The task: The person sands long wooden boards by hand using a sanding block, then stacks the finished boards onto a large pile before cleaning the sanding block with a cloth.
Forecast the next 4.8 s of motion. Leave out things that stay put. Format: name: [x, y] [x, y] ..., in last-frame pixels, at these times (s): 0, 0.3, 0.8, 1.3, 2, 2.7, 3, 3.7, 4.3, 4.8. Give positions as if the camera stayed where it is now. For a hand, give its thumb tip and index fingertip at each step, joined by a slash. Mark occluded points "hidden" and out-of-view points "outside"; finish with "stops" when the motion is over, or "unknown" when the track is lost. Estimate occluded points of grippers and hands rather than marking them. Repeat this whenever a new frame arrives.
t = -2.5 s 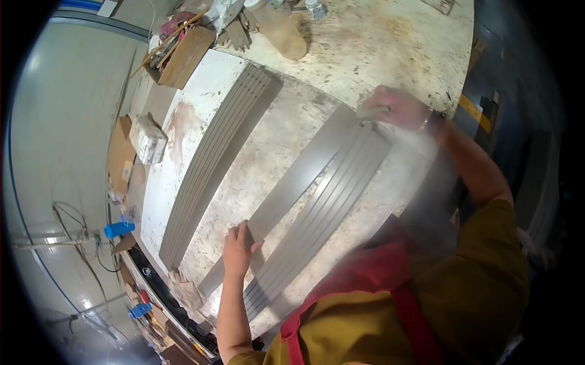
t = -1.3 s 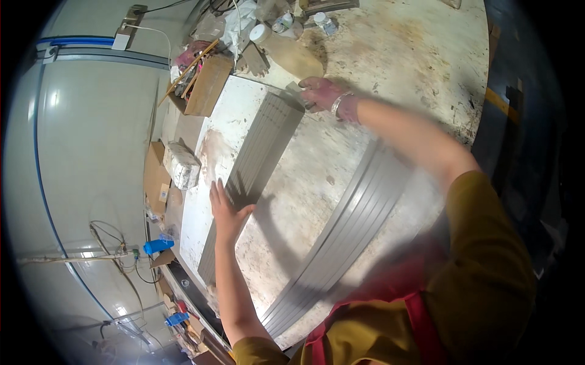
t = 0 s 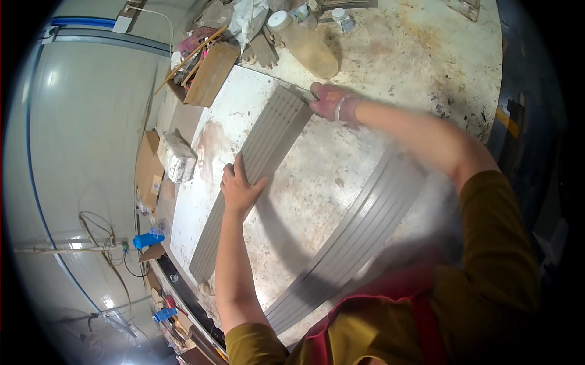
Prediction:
small gray sanding block: [303, 93] [310, 90] [301, 97] [366, 95] [322, 106] [343, 119] [357, 102] [255, 218] [238, 305] [210, 289]
long gray wooden board: hidden hidden [255, 184] [265, 188] [278, 193] [265, 201] [265, 197] [267, 250] [263, 253] [256, 240]
left hand: [264, 182]/[237, 155] [265, 181]/[239, 153] [265, 181]/[238, 155] [278, 201]/[254, 184] [292, 200]/[271, 183] [253, 218]/[259, 210] [261, 208]/[263, 195] [275, 262]/[256, 249] [264, 242]/[256, 234] [263, 239]/[260, 232]
right hand: [312, 106]/[315, 95] [311, 97]/[312, 85] [298, 91]/[298, 88] [372, 90]/[368, 88] [335, 117]/[332, 103] [358, 134]/[355, 101] [374, 113]/[368, 91] [261, 221]/[246, 208] [241, 302]/[240, 304] [210, 289]/[205, 286]

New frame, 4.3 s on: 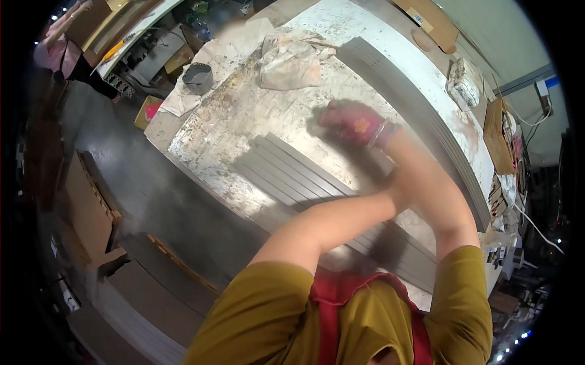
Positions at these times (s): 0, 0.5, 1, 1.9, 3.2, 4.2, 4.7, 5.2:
small gray sanding block: [320, 119] [383, 97] [336, 91] [473, 259] [465, 255] [333, 99] [389, 118] [349, 93]
long gray wooden board: [388, 169] [406, 166] [390, 155] [413, 229] [438, 179] [377, 167] [391, 163] [389, 162]
left hand: [428, 195]/[428, 182] [420, 187]/[419, 178] [429, 171]/[433, 160] [385, 208]/[387, 200] [421, 179]/[436, 167] [428, 190]/[433, 184] [425, 195]/[427, 175] [434, 181]/[438, 170]
right hand: [333, 131]/[324, 125] [391, 102]/[386, 88] [354, 101]/[346, 96] [472, 268]/[477, 261] [467, 260]/[468, 255] [345, 105]/[335, 100] [392, 120]/[389, 106] [359, 100]/[355, 92]

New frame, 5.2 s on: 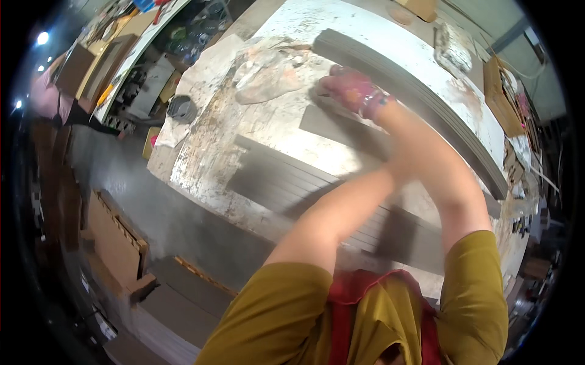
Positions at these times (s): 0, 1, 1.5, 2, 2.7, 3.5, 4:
small gray sanding block: [318, 89] [488, 221] [494, 246] [498, 217] [498, 199] [501, 226] [462, 150]
long gray wooden board: [384, 146] [438, 182] [446, 201] [443, 224] [443, 224] hidden hidden
long gray wooden board: hidden hidden hidden hidden [451, 145] [444, 165] [410, 152]
left hand: [434, 156]/[436, 143] [414, 185]/[429, 163] [424, 188]/[419, 181] [433, 136]/[446, 113] [430, 152]/[445, 127] [437, 178]/[449, 157] [414, 179]/[427, 151]
right hand: [330, 94]/[325, 86] [487, 224]/[488, 220] [494, 252]/[495, 246] [500, 222]/[499, 217] [500, 202]/[499, 200] [505, 227]/[504, 223] [461, 159]/[459, 143]

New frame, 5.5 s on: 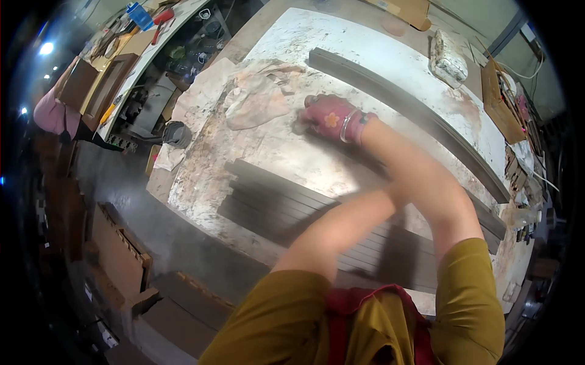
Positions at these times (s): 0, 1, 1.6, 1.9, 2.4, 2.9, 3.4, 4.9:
small gray sanding block: [302, 119] [502, 242] [490, 228] [497, 242] [493, 240] [491, 237] [479, 226] [497, 263]
long gray wooden board: [384, 167] [417, 178] [411, 173] [413, 174] [411, 175] [412, 174] [412, 175] [377, 215]
long gray wooden board: hidden [446, 213] [442, 210] [443, 210] [443, 211] [443, 211] [442, 210] [444, 201]
left hand: [439, 191]/[440, 170] [429, 203]/[445, 186] [428, 201]/[442, 183] [430, 202]/[444, 184] [430, 203]/[445, 185] [431, 202]/[446, 185] [430, 201]/[445, 184] [425, 225]/[419, 216]
right hand: [314, 125]/[305, 122] [505, 244]/[505, 240] [488, 237]/[497, 226] [494, 248]/[503, 235] [492, 243]/[499, 237] [487, 245]/[492, 233] [477, 235]/[481, 220] [498, 266]/[504, 258]

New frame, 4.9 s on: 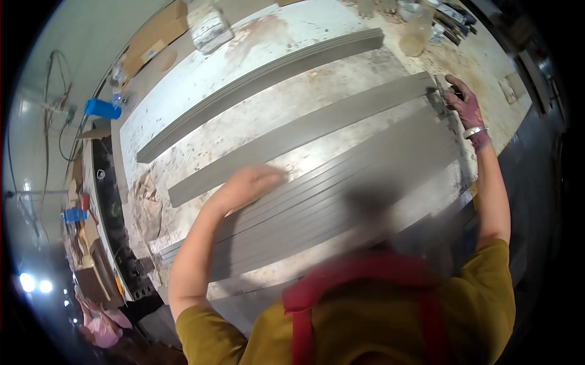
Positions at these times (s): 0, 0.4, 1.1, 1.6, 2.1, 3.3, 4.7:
small gray sanding block: [442, 91] [358, 90] [352, 90] [371, 78] [344, 96] [390, 68] [159, 183]
long gray wooden board: [283, 140] [286, 130] [288, 120] [287, 122] [292, 118] [275, 140] [238, 159]
left hand: [278, 183]/[280, 174] [280, 153]/[273, 125] [270, 150]/[262, 125] [268, 152]/[260, 127] [268, 152]/[261, 126] [273, 158]/[267, 135] [248, 167]/[244, 157]
right hand: [446, 93]/[445, 78] [365, 100]/[360, 79] [346, 88]/[352, 92] [373, 87]/[372, 79] [354, 105]/[346, 97] [396, 66]/[389, 55] [161, 184]/[157, 180]

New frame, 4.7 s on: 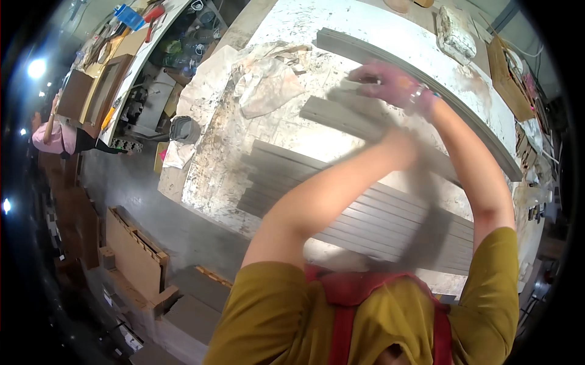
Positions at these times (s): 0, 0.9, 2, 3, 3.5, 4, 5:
small gray sanding block: [356, 84] [324, 76] [511, 195] [503, 244] [504, 247] [517, 222] [503, 227]
long gray wooden board: [398, 141] [397, 136] [386, 139] [367, 180] [373, 191] stops
bunch of long gray boards: [430, 87] [430, 87] [430, 87] [430, 87] [426, 100] [434, 146] [431, 152]
left hand: [411, 160]/[412, 149] [429, 140]/[431, 125] [425, 171]/[440, 155] [424, 205]/[420, 191] [449, 110]/[445, 95] [450, 166]/[462, 144] [442, 170]/[454, 144]
right hand: [363, 89]/[354, 78] [339, 78]/[330, 75] [513, 198]/[513, 195] [508, 249]/[507, 243] [508, 254]/[508, 248] [519, 227]/[519, 222] [507, 229]/[507, 224]

